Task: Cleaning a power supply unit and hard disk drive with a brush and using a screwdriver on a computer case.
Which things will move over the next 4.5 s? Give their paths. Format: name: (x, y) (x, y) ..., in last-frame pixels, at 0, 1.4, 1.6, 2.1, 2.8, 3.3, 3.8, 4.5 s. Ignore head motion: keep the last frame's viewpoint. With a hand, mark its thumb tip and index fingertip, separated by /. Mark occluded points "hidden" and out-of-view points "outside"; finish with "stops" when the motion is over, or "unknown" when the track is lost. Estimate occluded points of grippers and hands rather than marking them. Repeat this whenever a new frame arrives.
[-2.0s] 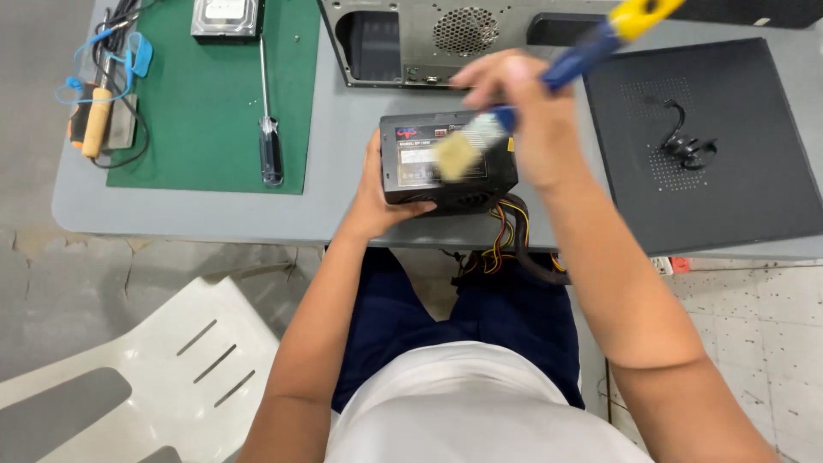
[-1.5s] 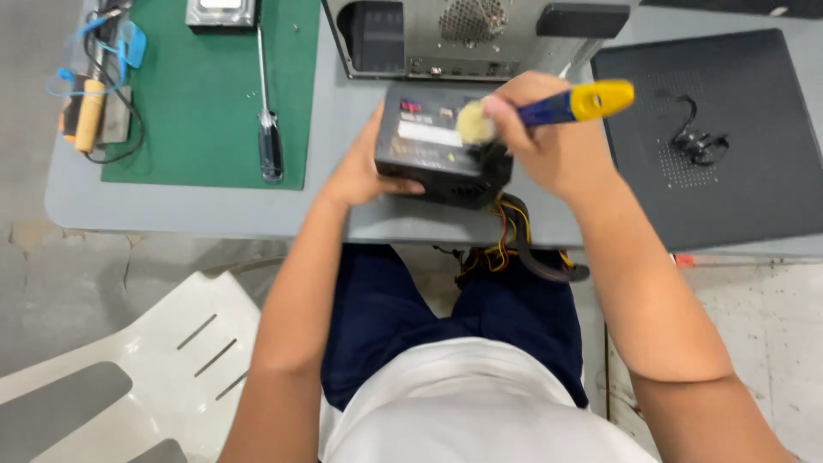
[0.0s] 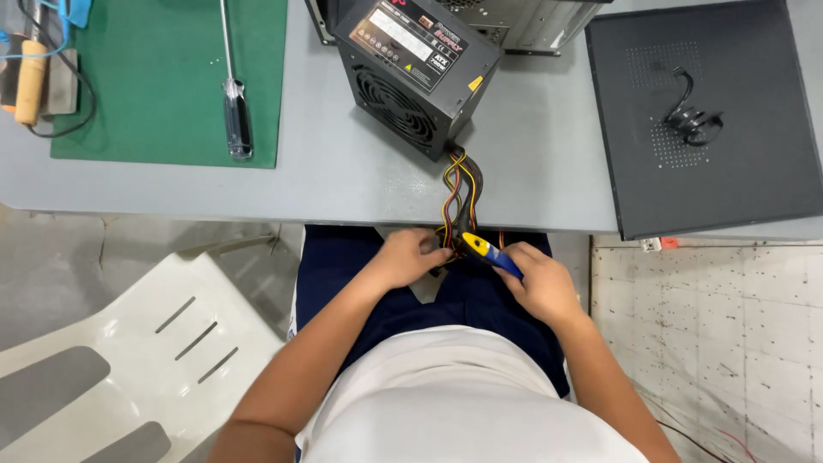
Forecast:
blue and yellow paintbrush: (502, 261) (532, 106) (533, 125) (526, 80) (540, 212) (530, 200) (606, 146) (552, 139)
multicolored power supply cable bundle: (460, 219) (514, 199) (511, 193) (507, 193) (510, 173) (517, 166) (514, 181) (507, 186)
left hand: (455, 251)/(434, 238) (510, 193)/(507, 160) (511, 198)/(504, 159) (507, 195)/(495, 164) (500, 158)/(501, 153) (514, 151)/(552, 146) (516, 158)/(548, 162) (501, 145)/(523, 135)
right hand: (498, 270)/(501, 255) (501, 113)/(555, 127) (507, 140)/(544, 157) (485, 70)/(509, 103) (519, 238)/(538, 162) (524, 194)/(533, 170) (582, 125)/(558, 137) (537, 138)/(544, 167)

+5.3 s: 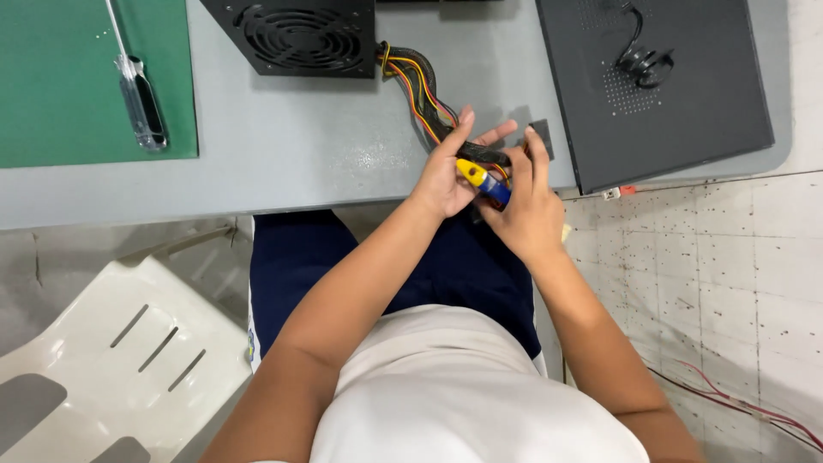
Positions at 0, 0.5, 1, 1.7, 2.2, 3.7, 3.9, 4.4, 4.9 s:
blue and yellow paintbrush: (499, 193) (543, 151) (606, 169) (538, 179) (559, 194) (529, 187) (519, 191) (523, 193) (537, 187)
multicolored power supply cable bundle: (463, 144) (472, 127) (499, 120) (494, 110) (476, 110) (483, 115) (487, 128) (471, 117) (470, 119)
left hand: (469, 112)/(477, 102) (443, 109)/(426, 136) (501, 126)/(488, 121) (481, 124)/(481, 119) (477, 125)/(479, 97) (498, 145)/(491, 119) (505, 166)/(502, 135) (494, 153)/(495, 133) (496, 148)/(499, 141)
right hand: (481, 197)/(508, 149) (521, 173)/(524, 153) (536, 166)/(582, 111) (492, 159)/(536, 123) (531, 177)/(532, 158) (495, 161)/(499, 162) (496, 145)/(514, 172) (485, 169)/(498, 145) (492, 173)/(508, 160)

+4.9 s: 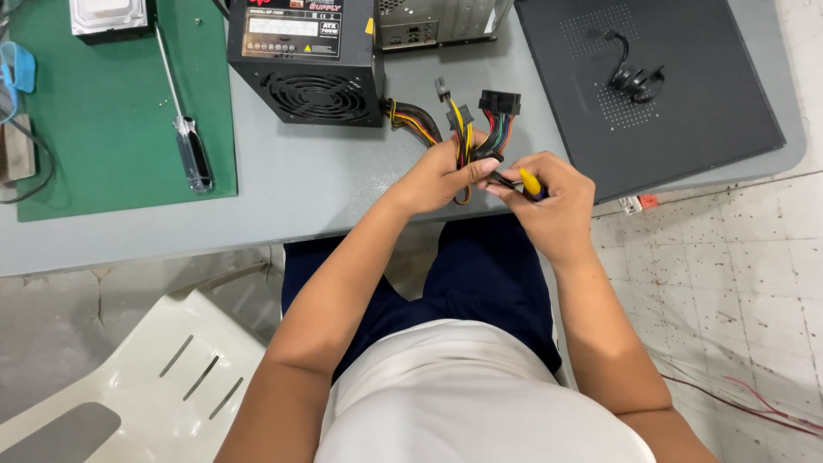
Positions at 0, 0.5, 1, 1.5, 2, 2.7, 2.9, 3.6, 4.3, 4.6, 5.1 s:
blue and yellow paintbrush: (534, 190) (548, 177) (554, 179) (540, 173) (551, 174) (517, 207) (536, 205) (538, 197) (624, 188) (550, 201) (541, 194)
multicolored power supply cable bundle: (468, 136) (479, 147) (479, 151) (479, 152) (477, 154) (476, 144) (477, 143) (467, 141) (466, 151) (465, 156) (460, 156)
left hand: (494, 160)/(498, 154) (496, 204)/(504, 153) (492, 178)/(457, 191) (485, 190)/(490, 170) (486, 185)/(488, 160) (490, 188)/(497, 151) (496, 183)/(498, 147) (491, 177)/(493, 146) (487, 186)/(482, 178) (488, 199)/(485, 190) (487, 202)/(483, 185)
right hand: (492, 182)/(504, 168) (495, 176)/(504, 159) (514, 164)/(514, 154) (493, 157)/(496, 152) (499, 164)/(504, 125) (485, 180)/(488, 186) (486, 182)/(497, 186) (482, 196)/(496, 179) (668, 170)/(609, 153) (514, 181)/(533, 207) (531, 163)/(527, 208)

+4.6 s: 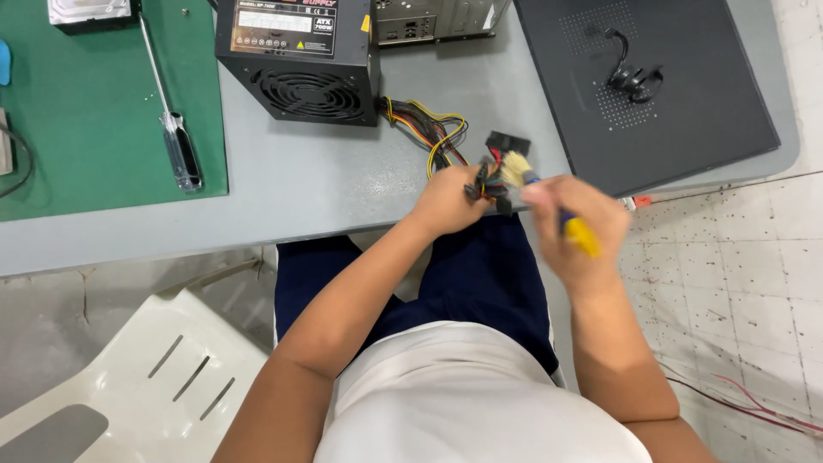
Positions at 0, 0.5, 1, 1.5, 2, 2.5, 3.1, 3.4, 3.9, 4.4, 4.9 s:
blue and yellow paintbrush: (553, 208) (544, 201) (564, 188) (574, 194) (552, 192) (552, 190) (585, 170) (605, 158) (546, 175) (555, 153) (570, 149)
multicolored power supply cable bundle: (463, 157) (457, 156) (451, 161) (437, 156) (437, 160) (436, 158) (441, 157) (446, 165) stops
left hand: (486, 201)/(483, 192) (484, 204)/(481, 186) (477, 195)/(464, 198) (454, 198)/(470, 180) (456, 201)/(471, 190) (454, 196)/(470, 179) (460, 205)/(475, 183) (465, 205)/(483, 189) (476, 204)/(486, 178) (474, 211)/(483, 178) (470, 210)/(480, 176)
right hand: (517, 187)/(535, 214) (534, 169)/(529, 215) (569, 153)/(542, 192) (586, 159)/(562, 203) (538, 157)/(532, 204) (553, 158)/(542, 199) (606, 135)/(565, 175) (626, 119)/(593, 160) (523, 163)/(545, 187) (538, 123)/(541, 162) (547, 129)/(546, 167)

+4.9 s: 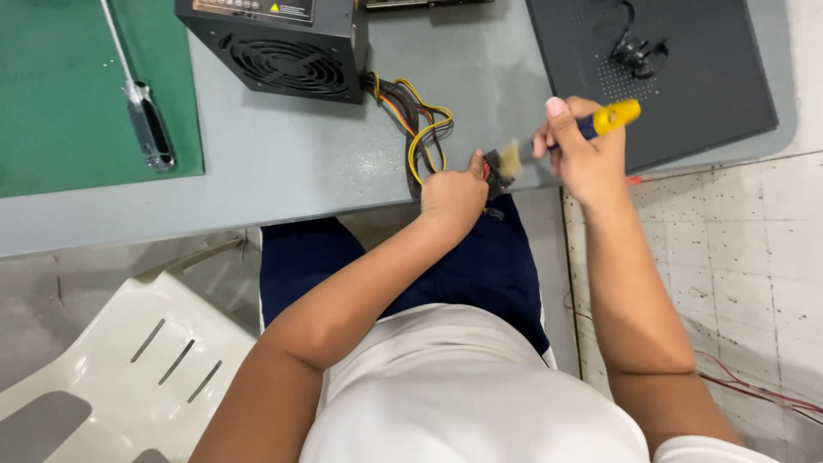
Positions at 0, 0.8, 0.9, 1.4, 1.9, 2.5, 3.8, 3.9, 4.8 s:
blue and yellow paintbrush: (568, 135) (611, 170) (631, 157) (594, 167) (537, 172) (496, 179) (481, 213) (516, 179) (516, 73)
multicolored power supply cable bundle: (435, 148) (430, 145) (431, 152) (428, 147) (431, 151) (429, 155) (413, 145) (407, 141) (396, 120)
left hand: (460, 195)/(471, 158) (429, 207)/(468, 160) (429, 201)/(457, 158) (435, 196)/(459, 151) (438, 204)/(462, 168) (444, 205)/(471, 181) (433, 165)/(435, 155) (438, 183)/(431, 152) (433, 150)/(429, 111)
right hand: (545, 113)/(543, 154) (616, 126)/(605, 176) (647, 110)/(620, 161) (582, 126)/(589, 181) (500, 145)/(488, 132) (472, 174)/(471, 154) (488, 147)/(472, 208) (535, 130)/(496, 179) (521, 12)/(484, 89)

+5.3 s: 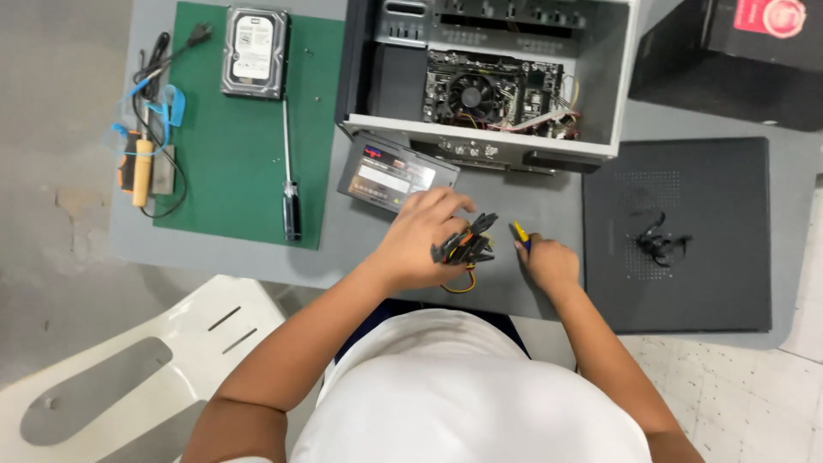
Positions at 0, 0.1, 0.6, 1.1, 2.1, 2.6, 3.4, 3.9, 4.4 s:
blue and yellow paintbrush: (535, 255) (540, 249) (548, 259) (552, 254) (550, 256) (553, 258) (561, 253) stops
black power supply unit: (396, 183) (407, 182) (410, 203) (410, 208) (397, 158) (387, 121) (375, 73) (364, 82) (376, 95)
multicolored power supply cable bundle: (465, 247) (457, 237) (445, 254) (455, 249) (480, 148) (507, 67) outside outside (478, 14)
left hand: (465, 267)/(460, 236) (451, 261)/(455, 226) (435, 224)/(464, 187) (440, 235)/(462, 195) (406, 130)/(410, 71) unknown
right hand: (521, 247)/(534, 244) (522, 245)/(540, 243) (533, 235)/(550, 237) (539, 230)/(551, 243) (543, 230)/(554, 245) (546, 229)/(554, 240) (545, 224)/(562, 240) stops

